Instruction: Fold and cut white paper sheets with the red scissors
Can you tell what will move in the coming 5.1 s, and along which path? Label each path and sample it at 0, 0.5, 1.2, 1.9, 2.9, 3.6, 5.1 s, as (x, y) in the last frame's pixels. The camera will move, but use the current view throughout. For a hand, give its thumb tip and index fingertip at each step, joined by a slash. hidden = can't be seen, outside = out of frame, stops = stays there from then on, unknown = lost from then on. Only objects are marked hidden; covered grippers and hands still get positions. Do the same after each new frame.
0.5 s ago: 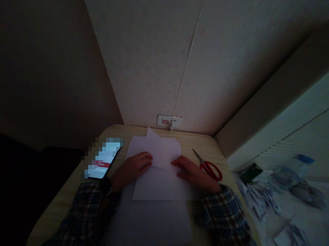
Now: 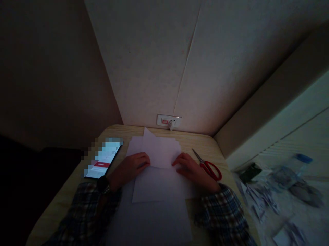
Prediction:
folded white paper sheet: (161, 172) (162, 172) (163, 172) (163, 173) (162, 169) (163, 161) (161, 174)
left hand: (149, 164)/(150, 167) (147, 162)/(148, 165) (147, 161)/(149, 164) (148, 164)/(149, 167) (142, 152)/(136, 137) (144, 153)/(144, 148) (148, 159)/(146, 143)
right hand: (179, 170)/(173, 166) (183, 161)/(178, 159) (184, 165)/(179, 159) (183, 171)/(177, 165) (186, 165)/(181, 159) (195, 154)/(188, 151) (181, 170)/(185, 169)

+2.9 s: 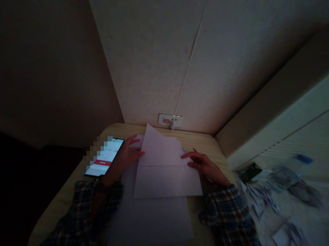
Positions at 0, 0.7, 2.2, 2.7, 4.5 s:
folded white paper sheet: (164, 168) (165, 160) (162, 173) (163, 178) (159, 198)
left hand: (144, 150)/(137, 136) (146, 152)/(146, 147) (150, 158)/(148, 142) (151, 162)/(151, 149) (152, 178)/(158, 166)
right hand: (188, 164)/(183, 159) (197, 153)/(190, 151) (183, 170)/(186, 169) (181, 166)/(184, 173) unknown

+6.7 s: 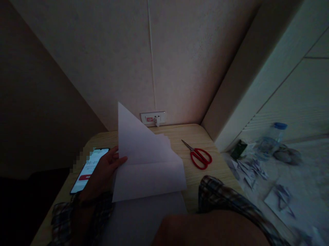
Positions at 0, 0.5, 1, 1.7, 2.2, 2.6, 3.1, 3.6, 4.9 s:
folded white paper sheet: (144, 161) (144, 163) (149, 165) (152, 179) (155, 201) (154, 205) (150, 202) (143, 166) (150, 165)
left hand: (130, 157)/(128, 147) (128, 156)/(129, 147) (133, 158)/(133, 148) (140, 168)/(142, 152) (147, 187)/(157, 168) (146, 193)/(158, 173) (143, 190)/(154, 169) (129, 160)/(126, 143) (134, 163)/(130, 145)

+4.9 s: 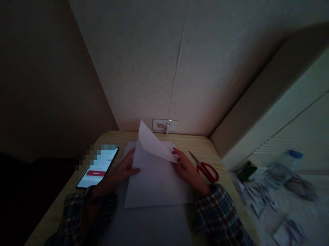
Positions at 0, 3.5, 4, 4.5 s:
folded white paper sheet: (156, 172) (160, 166) (163, 167) (161, 168)
right hand: (175, 164)/(172, 149) (186, 157)/(183, 160) (198, 151)/(191, 142) unknown

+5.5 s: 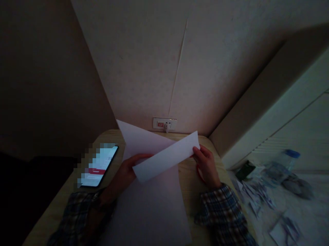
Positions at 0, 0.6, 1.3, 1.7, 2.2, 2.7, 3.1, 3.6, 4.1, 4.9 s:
folded white paper sheet: (158, 155) (164, 155) (166, 161) (148, 151) (144, 157) (143, 156) (142, 155) (142, 155) (145, 157) (145, 161)
red-handled scissors: (198, 169) (198, 169) (198, 169) (198, 169) (202, 167) (203, 165) (195, 188) (189, 194) (186, 191) hidden
left hand: (150, 166)/(151, 156) (134, 150)/(138, 141) (166, 165)/(166, 149) (144, 140)/(144, 136) (133, 142)/(133, 138) unknown
right hand: (195, 148)/(191, 149) (195, 149)/(195, 153) (186, 142)/(185, 144) (196, 144)/(193, 137) (206, 173)/(205, 169) (200, 175)/(197, 169) (214, 187)/(190, 203) (204, 189)/(180, 213) (201, 183)/(177, 207) unknown

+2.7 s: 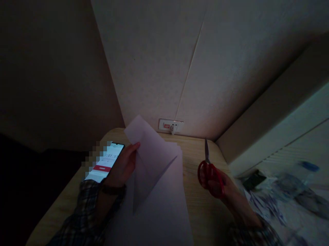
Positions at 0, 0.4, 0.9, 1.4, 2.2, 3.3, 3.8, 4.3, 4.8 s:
folded white paper sheet: (149, 157) (148, 155) (148, 156) (151, 158) (151, 162) stops
red-handled scissors: (210, 171) (202, 195) (195, 201) (192, 197) hidden (193, 200) (194, 202) (196, 206) (199, 204)
right hand: (207, 181)/(203, 175) (224, 196)/(196, 210) (212, 197)/(186, 220) (209, 190)/(183, 213) unknown

